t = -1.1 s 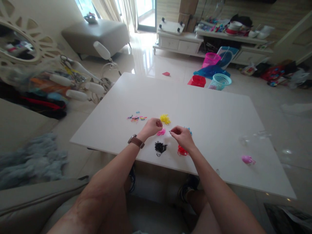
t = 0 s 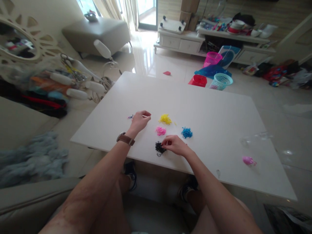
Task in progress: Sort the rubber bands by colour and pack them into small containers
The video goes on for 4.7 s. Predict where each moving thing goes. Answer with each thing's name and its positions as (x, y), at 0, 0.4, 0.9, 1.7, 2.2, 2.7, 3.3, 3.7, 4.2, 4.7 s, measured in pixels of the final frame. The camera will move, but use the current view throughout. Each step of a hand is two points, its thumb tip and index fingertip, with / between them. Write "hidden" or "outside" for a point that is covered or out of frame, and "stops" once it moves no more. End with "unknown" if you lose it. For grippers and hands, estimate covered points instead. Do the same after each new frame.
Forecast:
left hand: (150, 118)/(151, 117) (131, 116)/(133, 114) (138, 124)/(140, 123) (139, 118)/(137, 118) (152, 122)/(150, 120) (165, 131)/(165, 130) (165, 130)/(164, 130) (161, 141)/(162, 142) (161, 143)/(162, 144) (167, 140)/(166, 137)
right hand: (163, 147)/(162, 147) (162, 147)/(161, 146) (165, 142)/(164, 141) (165, 142)/(164, 142) (166, 136)/(165, 137) (165, 131)/(165, 129) (165, 132)/(167, 133) (164, 145)/(163, 146) (163, 144)/(163, 143) (167, 138)/(167, 137)

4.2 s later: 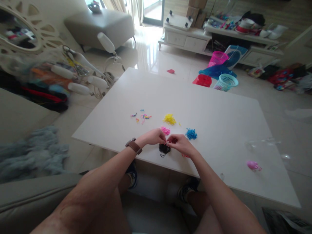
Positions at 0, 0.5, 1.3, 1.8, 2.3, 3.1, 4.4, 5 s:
left hand: (165, 144)/(165, 145) (172, 141)/(170, 137) (138, 117)/(139, 118) (148, 127)/(144, 129) (158, 127)/(157, 127) (166, 131)/(165, 126) (146, 128)/(140, 122) (146, 121)/(148, 122)
right hand: (167, 145)/(167, 144) (172, 139)/(171, 138) (192, 143)/(192, 145) (190, 139)/(190, 142) (189, 139)/(188, 141) (186, 139)/(186, 141) stops

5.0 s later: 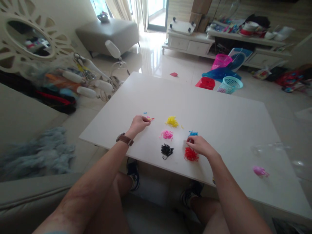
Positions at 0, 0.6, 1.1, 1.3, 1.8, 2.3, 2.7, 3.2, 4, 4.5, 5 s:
left hand: (149, 124)/(151, 124) (177, 136)/(176, 135) (177, 136)/(174, 133) (176, 134)/(174, 133) (179, 133)/(176, 133) (181, 134)/(179, 134) (167, 126)/(165, 125) (172, 123)/(172, 119) (147, 122)/(150, 118) (150, 119)/(149, 120) (171, 125)/(169, 125)
right hand: (188, 142)/(187, 145) (177, 135)/(176, 133) (182, 133)/(184, 132) (188, 143)/(189, 142) (191, 148)/(191, 146) (179, 136)/(179, 135) (178, 136)/(177, 137) (175, 134)/(173, 133) (186, 136)/(183, 135) (185, 137)/(182, 136) (179, 130)/(178, 128)

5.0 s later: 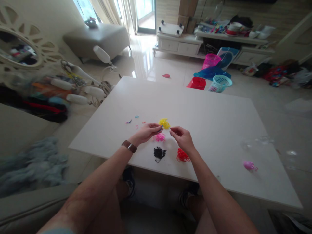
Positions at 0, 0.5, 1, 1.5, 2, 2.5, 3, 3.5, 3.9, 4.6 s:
blue rubber band: (161, 130) (170, 132) (168, 134) (171, 131) (188, 135) hidden hidden hidden hidden hidden
left hand: (161, 127)/(160, 127) (167, 132)/(167, 130) (170, 133)/(170, 132) (168, 131)/(168, 131) (161, 127)/(163, 127) (161, 125)/(161, 122) (161, 122)/(166, 117) (159, 125)/(159, 124) (162, 135)/(162, 137) (161, 131)/(164, 133)
right hand: (169, 132)/(169, 130) (170, 131)/(172, 131) (169, 136)/(169, 137) (173, 132)/(173, 134) (190, 137)/(188, 136) (190, 135)/(189, 133) (189, 135)/(188, 133) (189, 135)/(188, 133) (186, 135)/(185, 134) (186, 134)/(185, 135)

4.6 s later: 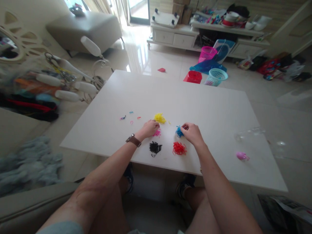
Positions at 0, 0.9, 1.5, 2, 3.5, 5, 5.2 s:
black rubber band: (124, 117) hidden hidden (133, 117) (137, 122) stops
left hand: (157, 126)/(160, 128) (132, 122)/(130, 119) (137, 120)/(138, 119) (134, 122)/(135, 122) (163, 133)/(163, 126) (138, 118)/(139, 117) (137, 119)/(139, 119)
right hand: (182, 129)/(181, 130) (180, 130)/(179, 130) (179, 129)/(178, 130) (178, 130)/(177, 131) (161, 130)/(160, 130) (185, 127)/(184, 128) (185, 127)/(184, 129)

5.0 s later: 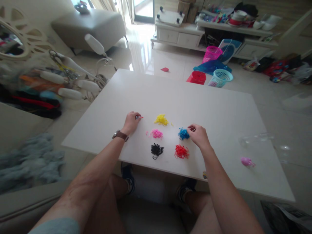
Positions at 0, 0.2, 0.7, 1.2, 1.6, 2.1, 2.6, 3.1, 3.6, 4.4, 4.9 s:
blue rubber band: hidden hidden hidden hidden (158, 129) (161, 130) (168, 133) hidden hidden hidden hidden
red rubber band: (142, 118) (141, 118) (144, 120) (164, 131) (179, 143) hidden hidden hidden hidden hidden hidden
black rubber band: (139, 123) (139, 123) (139, 123) (139, 123) (139, 123) (139, 123) (139, 123) (141, 124) (156, 130) hidden hidden
left hand: (140, 118)/(141, 117) (139, 119)/(141, 120) (146, 121)/(145, 121) (165, 132)/(164, 132) (161, 126)/(159, 126) (164, 129)/(161, 127) (169, 131)/(166, 131) (139, 126)/(143, 125) (155, 131)/(157, 130) (153, 130)/(154, 131) (155, 132)/(154, 132)
right hand: (188, 129)/(187, 130) (188, 130)/(187, 131) (184, 130)/(183, 131) (165, 132)/(165, 133) (179, 142)/(178, 142) (173, 139)/(175, 138) (169, 134)/(169, 134) (188, 131)/(187, 129) (189, 130)/(188, 129) (192, 145)/(190, 147) (191, 144)/(190, 145)

